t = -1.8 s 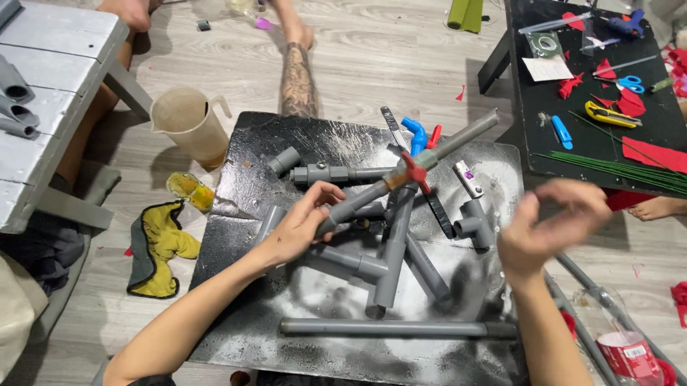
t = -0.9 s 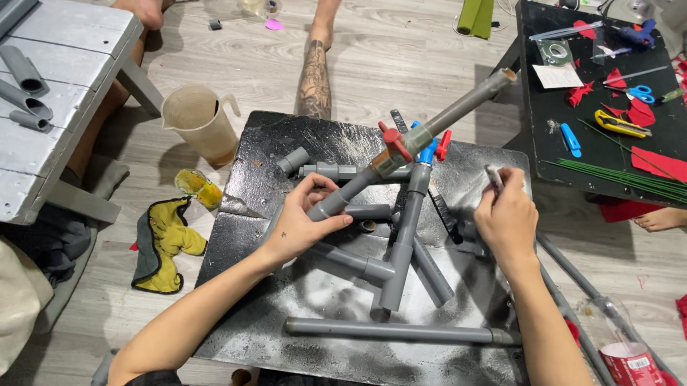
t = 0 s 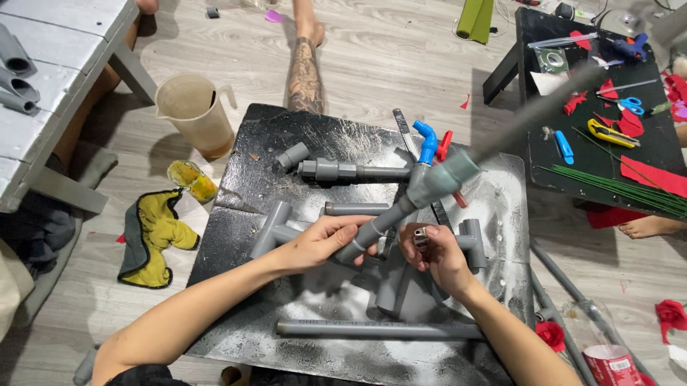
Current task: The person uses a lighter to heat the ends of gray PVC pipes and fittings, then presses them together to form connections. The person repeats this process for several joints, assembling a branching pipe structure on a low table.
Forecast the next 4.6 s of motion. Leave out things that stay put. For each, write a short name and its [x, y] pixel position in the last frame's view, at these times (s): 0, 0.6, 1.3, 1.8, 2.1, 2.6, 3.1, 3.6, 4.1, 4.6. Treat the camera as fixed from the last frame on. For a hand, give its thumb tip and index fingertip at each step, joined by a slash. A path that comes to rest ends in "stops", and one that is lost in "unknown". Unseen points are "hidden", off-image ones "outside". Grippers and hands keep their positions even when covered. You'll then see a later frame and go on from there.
gray pipe with red-handled valve: [438, 184] [435, 180] [424, 156] [426, 159] [428, 161] [432, 177] [433, 178] [435, 185] [446, 205] [453, 205]
left hand: [356, 226]/[381, 221] [378, 248]/[384, 219] [365, 220]/[375, 213] [360, 223]/[374, 216] [376, 245]/[374, 223] [366, 251]/[371, 229] [365, 252]/[371, 234] [368, 250]/[377, 222] [372, 257]/[371, 236] [379, 250]/[377, 241]
right hand: [427, 227]/[408, 256] [426, 222]/[414, 252] [420, 223]/[411, 255] [420, 222]/[410, 255] [419, 222]/[410, 255] [417, 223]/[412, 255] [417, 225]/[413, 256] [416, 224]/[414, 255] [412, 229]/[413, 255] [410, 230]/[410, 260]

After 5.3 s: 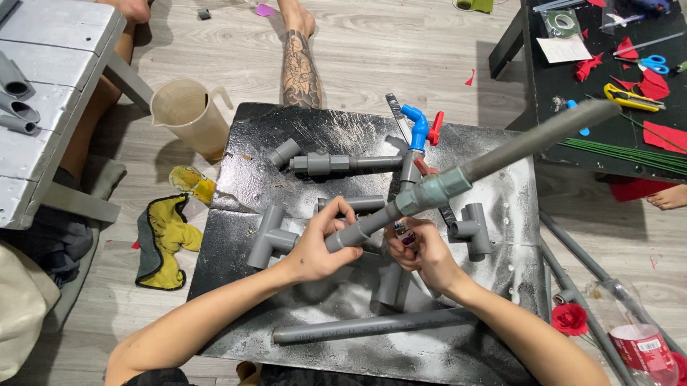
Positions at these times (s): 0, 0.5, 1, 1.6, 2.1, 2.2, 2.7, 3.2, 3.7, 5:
gray pipe with red-handled valve: [437, 190] [437, 183] [436, 169] [436, 180] [435, 176] [446, 188] [434, 175] [424, 166] [433, 179] [432, 178]
left hand: [360, 251]/[352, 227] [367, 249]/[358, 229] [361, 235]/[367, 231] [367, 250]/[358, 230] [361, 236]/[370, 233] [361, 233]/[371, 234] [353, 228]/[367, 236] [358, 234]/[369, 237] [372, 251]/[368, 243] [369, 251]/[367, 242]
right hand: [406, 221]/[399, 248] [407, 221]/[397, 248] [410, 217]/[398, 244] [411, 221]/[395, 245] [410, 221]/[397, 245] [410, 223]/[397, 245] [402, 232]/[397, 238] [391, 228]/[407, 247] [389, 226]/[412, 244] [386, 235]/[404, 251]

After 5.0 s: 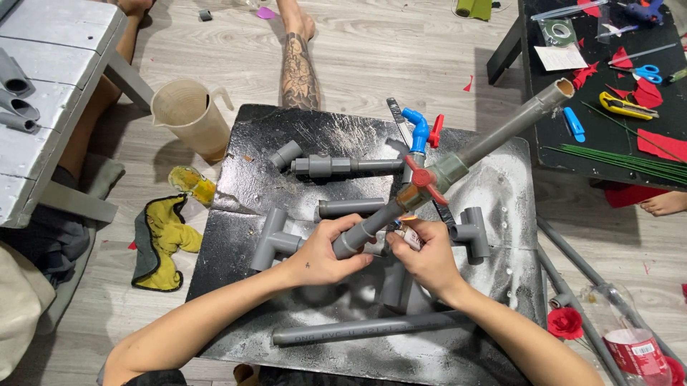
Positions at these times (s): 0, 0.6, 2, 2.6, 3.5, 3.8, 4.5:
left hand: [371, 252]/[369, 243] [364, 254]/[366, 235] [364, 242]/[370, 234] [368, 250]/[362, 227] [361, 233]/[370, 234] [371, 252]/[369, 233] [365, 247]/[361, 231]

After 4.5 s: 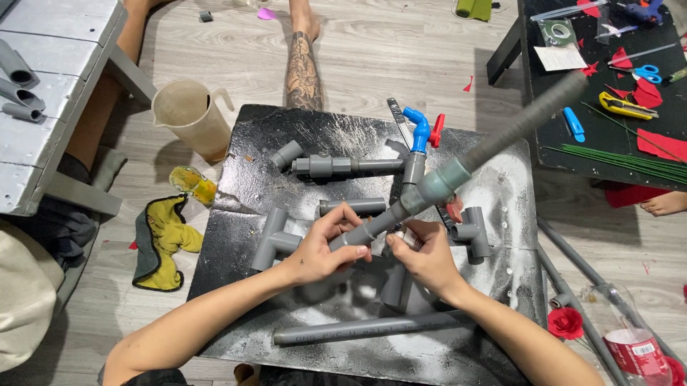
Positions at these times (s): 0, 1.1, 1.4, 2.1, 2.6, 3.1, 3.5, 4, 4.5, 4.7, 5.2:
gray pipe with red-handled valve: [438, 186] [419, 160] [428, 171] [424, 224] [419, 226] [418, 227] [412, 166] [413, 156] [429, 166] [425, 164] [437, 182]
white and purple lighter: [406, 236] [437, 218] [464, 190] [465, 186] [465, 186] [465, 186] [465, 186] [459, 174] [420, 221] [413, 228] [415, 229]
branching gray pipe assembly with blue tap: [403, 247] [395, 238] [374, 244] stops
left hand: [367, 247]/[362, 230] [352, 233]/[359, 227] [352, 239]/[351, 222] [351, 239]/[350, 220] [349, 239]/[348, 224] [350, 240]/[346, 223] [342, 213]/[335, 197] [344, 217]/[344, 200] [358, 237]/[361, 214] [361, 240]/[364, 218] [365, 246]/[369, 223]
right hand: [380, 234]/[399, 250] [414, 229]/[431, 210] [468, 190]/[470, 182] [445, 219]/[432, 207] [434, 227]/[426, 209] [434, 224]/[426, 209] [496, 193]/[489, 195] [466, 181]/[464, 174] [429, 215]/[405, 235] [422, 211]/[416, 245] [421, 218]/[418, 243]

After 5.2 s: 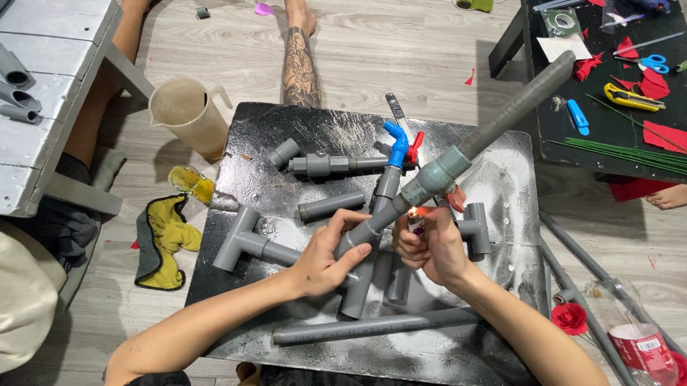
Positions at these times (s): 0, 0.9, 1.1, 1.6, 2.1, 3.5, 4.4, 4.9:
left hand: [365, 243]/[369, 219] [371, 250]/[366, 222] [365, 248]/[354, 224] [360, 240]/[360, 227] [360, 237]/[372, 231] [367, 240]/[376, 231] [375, 244]/[375, 217] [374, 244]/[375, 219]

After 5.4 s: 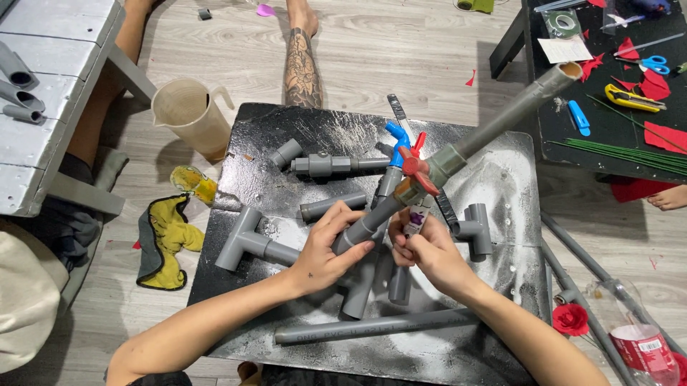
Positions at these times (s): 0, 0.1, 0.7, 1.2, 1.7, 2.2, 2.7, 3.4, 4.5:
gray pipe with red-handled valve: [433, 173] [428, 170] [422, 165] [423, 167] [422, 165] [423, 165] [422, 168] [425, 173] [438, 185]
white and purple lighter: [416, 220] [422, 218] [439, 211] [445, 212] [448, 208] [458, 210] [458, 212] [422, 220] [419, 230]
right hand: [404, 247]/[402, 231] [408, 248]/[408, 229] [415, 229]/[427, 212] [463, 212]/[440, 217] [426, 225]/[440, 217] [450, 234]/[451, 227] [452, 237]/[452, 233] [404, 232]/[408, 231] [401, 228]/[426, 250]

